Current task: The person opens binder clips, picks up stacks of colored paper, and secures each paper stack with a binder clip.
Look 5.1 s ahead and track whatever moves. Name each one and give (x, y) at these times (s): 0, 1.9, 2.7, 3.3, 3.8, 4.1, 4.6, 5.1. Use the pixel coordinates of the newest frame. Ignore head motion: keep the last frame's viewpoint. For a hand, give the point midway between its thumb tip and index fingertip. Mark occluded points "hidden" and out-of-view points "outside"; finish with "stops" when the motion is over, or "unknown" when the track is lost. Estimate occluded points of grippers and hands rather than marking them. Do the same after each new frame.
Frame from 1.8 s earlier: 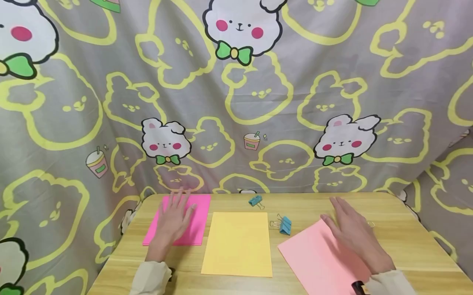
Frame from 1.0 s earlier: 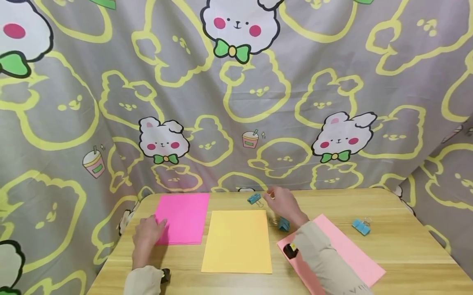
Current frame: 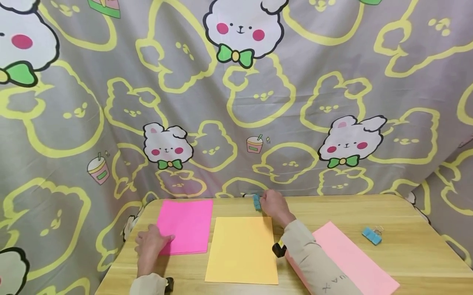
hot pink paper stack: (183, 226) hidden (174, 211) (176, 229) (176, 213) (176, 213) (178, 209) (180, 206)
blue binder clip: (257, 202) (329, 210) stops
right hand: (265, 203) (339, 212) (337, 218) (337, 218) (337, 218) (336, 217) (336, 212) (337, 211)

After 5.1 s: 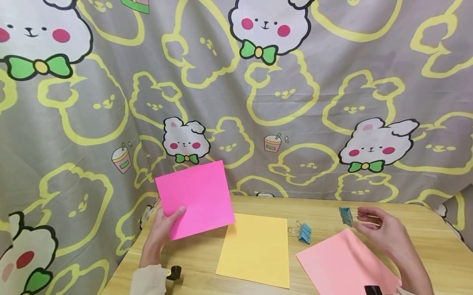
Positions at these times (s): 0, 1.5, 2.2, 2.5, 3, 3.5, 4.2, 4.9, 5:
hot pink paper stack: (196, 201) (244, 212) (254, 218) (256, 220) (260, 223) (262, 223) (264, 227) (268, 258) (265, 258)
blue binder clip: (347, 216) (321, 214) (308, 216) (303, 218) (297, 220) (294, 222) (295, 221) (285, 236) (283, 236)
left hand: (182, 209) (229, 217) (238, 221) (239, 222) (244, 225) (245, 225) (241, 223) (251, 235) (251, 233)
right hand: (358, 218) (333, 215) (322, 217) (317, 219) (310, 221) (306, 222) (306, 217) (289, 226) (287, 226)

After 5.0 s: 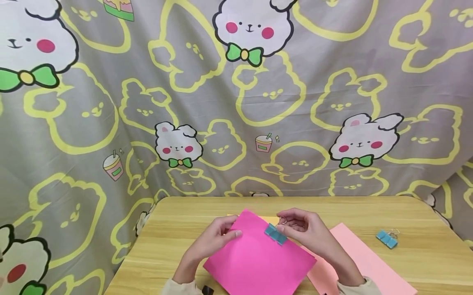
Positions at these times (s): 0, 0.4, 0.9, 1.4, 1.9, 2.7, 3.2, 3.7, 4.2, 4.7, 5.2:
hot pink paper stack: (258, 256) (233, 246) (190, 233) (185, 239) (187, 240) stops
yellow paper stack: (271, 219) (271, 219) (271, 219) (271, 219) (271, 219) (271, 219) (271, 219) (271, 219) (256, 247) (260, 250) (257, 248)
blue binder clip: (276, 234) (248, 217) (197, 200) (191, 210) (193, 214) stops
blue binder clip: (299, 232) (299, 232) (299, 232) (300, 239) (299, 228) (326, 215) (344, 218) (349, 217) (351, 218) (352, 218) (354, 218)
left hand: (245, 233) (219, 216) (170, 211) (165, 222) (168, 226) (171, 224) (219, 217) (252, 220) (253, 226) (252, 229) (243, 225)
right hand: (279, 224) (290, 218) (294, 224) (296, 227) (302, 224) (332, 216) (345, 219) (350, 220) (352, 221) stops

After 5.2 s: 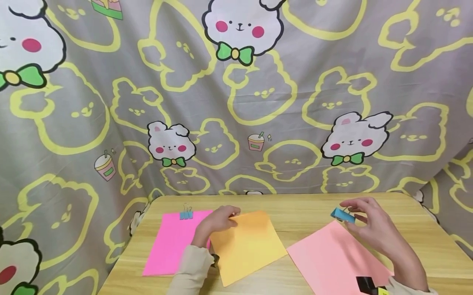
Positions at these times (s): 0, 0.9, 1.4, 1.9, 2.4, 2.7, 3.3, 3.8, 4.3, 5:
yellow paper stack: (248, 246) (249, 203) (249, 203) (248, 202) (249, 205) (253, 208) (256, 212) (257, 212) stops
blue binder clip: (343, 216) (339, 216) (335, 216) (333, 216) (331, 214) (323, 212) (317, 211) (315, 209) (311, 210) (301, 209)
left hand: (236, 224) (236, 206) (237, 210) (235, 209) (236, 209) (238, 210) (241, 213) (242, 213) stops
right hand: (344, 218) (345, 216) (341, 215) (339, 216) (335, 213) (331, 210) (328, 207) (327, 208) (324, 210) (314, 211)

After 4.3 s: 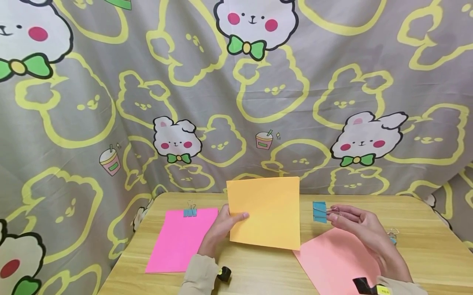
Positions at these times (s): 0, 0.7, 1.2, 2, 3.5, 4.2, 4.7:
yellow paper stack: (265, 212) (267, 214) (270, 215) (272, 213) (261, 255) (253, 243) (253, 245)
blue binder clip: (320, 211) (310, 211) (306, 212) (303, 212) (275, 228) (253, 213) (251, 215)
left hand: (249, 213) (252, 213) (254, 214) (256, 215) (253, 221) (230, 211) (230, 216)
right hand: (334, 212) (323, 213) (319, 213) (316, 212) (302, 217) (384, 222) (394, 234)

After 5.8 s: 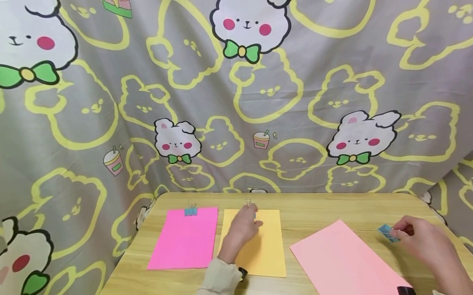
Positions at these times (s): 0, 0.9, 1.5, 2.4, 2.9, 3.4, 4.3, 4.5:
light pink paper stack: (345, 262) (345, 262) (347, 262) (348, 264) (310, 215) (279, 208) (277, 226) (278, 220)
blue binder clip: (389, 233) (400, 236) (404, 239) (403, 238) (402, 236) (398, 235) stops
left hand: (260, 218) (314, 250) (316, 248) (324, 247) (286, 218) (262, 215) stops
right hand: (396, 234) (410, 237) (415, 240) (410, 237) (409, 232) stops

